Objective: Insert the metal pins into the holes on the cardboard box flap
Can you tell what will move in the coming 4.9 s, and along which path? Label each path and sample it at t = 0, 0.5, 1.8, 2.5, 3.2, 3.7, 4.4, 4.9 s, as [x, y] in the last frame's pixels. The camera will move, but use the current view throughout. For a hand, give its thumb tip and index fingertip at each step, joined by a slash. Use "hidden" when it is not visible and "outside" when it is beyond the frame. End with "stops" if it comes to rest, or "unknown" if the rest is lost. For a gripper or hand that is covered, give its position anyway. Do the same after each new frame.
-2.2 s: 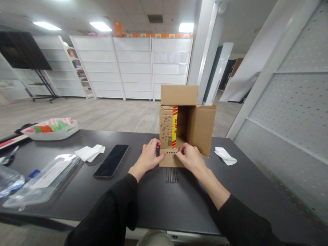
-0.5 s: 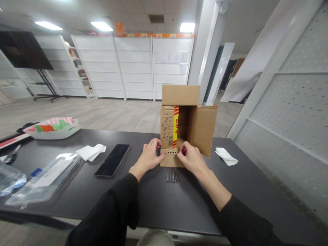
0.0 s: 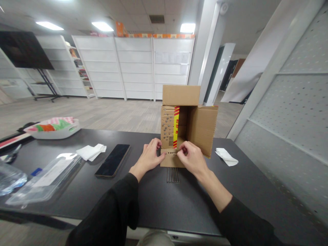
thin metal pin: [179, 150] [181, 148] [180, 176] stops
right hand: [181, 151]/[180, 152] [186, 148]/[184, 148] [185, 183]/[181, 186] [184, 184]/[179, 186] [182, 183]/[177, 185] [183, 178]/[180, 179] [184, 152]/[182, 149] [185, 155]/[184, 153]

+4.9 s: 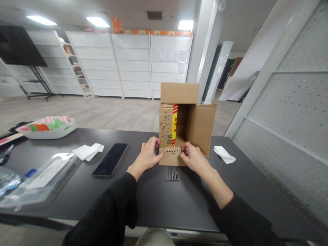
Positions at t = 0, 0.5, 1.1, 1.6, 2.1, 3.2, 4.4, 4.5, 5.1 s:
thin metal pin: [181, 150] [181, 151] [181, 151] [180, 151] [180, 150] [181, 148] [180, 162] [180, 165] [179, 174]
right hand: [184, 154]/[182, 151] [183, 153]/[182, 151] [182, 152]/[182, 152] [182, 152]/[182, 153] [182, 152]/[182, 153] [183, 149]/[183, 150] [186, 169]/[183, 170] [186, 173]/[184, 175] [185, 182]/[182, 184]

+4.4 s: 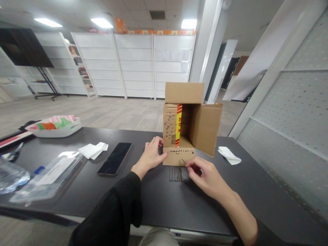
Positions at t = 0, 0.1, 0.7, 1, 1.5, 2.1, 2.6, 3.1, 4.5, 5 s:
thin metal pin: [184, 162] [184, 165] [184, 174] [183, 174] [183, 173] [183, 173] [182, 173] hidden hidden hidden
right hand: [190, 169]/[187, 170] [191, 174]/[188, 175] [190, 182]/[186, 185] [189, 183]/[185, 185] [188, 182]/[183, 183] [187, 182]/[184, 184] [186, 181]/[182, 181] [178, 182]/[175, 176] [171, 186]/[170, 174] [171, 186]/[170, 175]

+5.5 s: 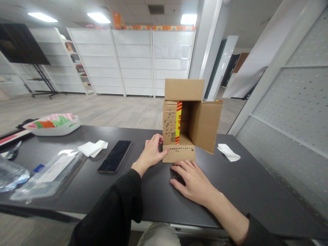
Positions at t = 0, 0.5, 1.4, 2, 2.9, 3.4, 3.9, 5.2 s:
left hand: [166, 148]/[164, 142] [167, 148]/[164, 142] [167, 149]/[164, 142] [167, 148]/[164, 142] [163, 143]/[161, 140] [160, 140]/[159, 140] stops
right hand: [172, 180]/[170, 171] [172, 181]/[171, 173] [175, 178]/[172, 173] [175, 177]/[171, 172] [170, 177]/[167, 170] [167, 166]/[165, 165] [166, 172]/[164, 173] [160, 171]/[159, 171]

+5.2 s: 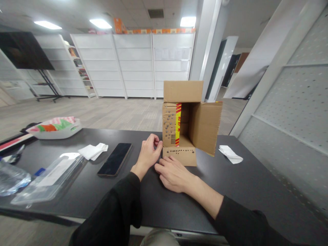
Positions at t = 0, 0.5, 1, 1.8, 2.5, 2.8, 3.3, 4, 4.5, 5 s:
thin metal pin: hidden [160, 161] [174, 142] [174, 145] [173, 145] [171, 148] [170, 150] stops
right hand: [160, 175]/[159, 174] [164, 165]/[159, 166] [176, 148]/[172, 145] [176, 145]/[174, 143] [175, 146]/[172, 145] [174, 148]/[170, 148] [171, 152]/[168, 152] [171, 153]/[169, 152] [173, 152]/[170, 152] [175, 153]/[172, 153]

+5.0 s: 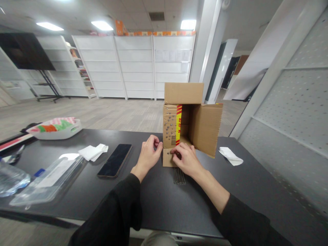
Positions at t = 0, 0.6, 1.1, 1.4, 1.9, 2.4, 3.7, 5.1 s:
thin metal pin: hidden hidden hidden [171, 178] [170, 175] hidden [176, 142] [173, 150]
right hand: [175, 155]/[173, 155] [176, 165]/[175, 165] [174, 171]/[174, 169] [171, 171]/[173, 168] [173, 173]/[168, 175] [168, 176]/[167, 179] [176, 149]/[175, 144] [175, 151]/[173, 151]

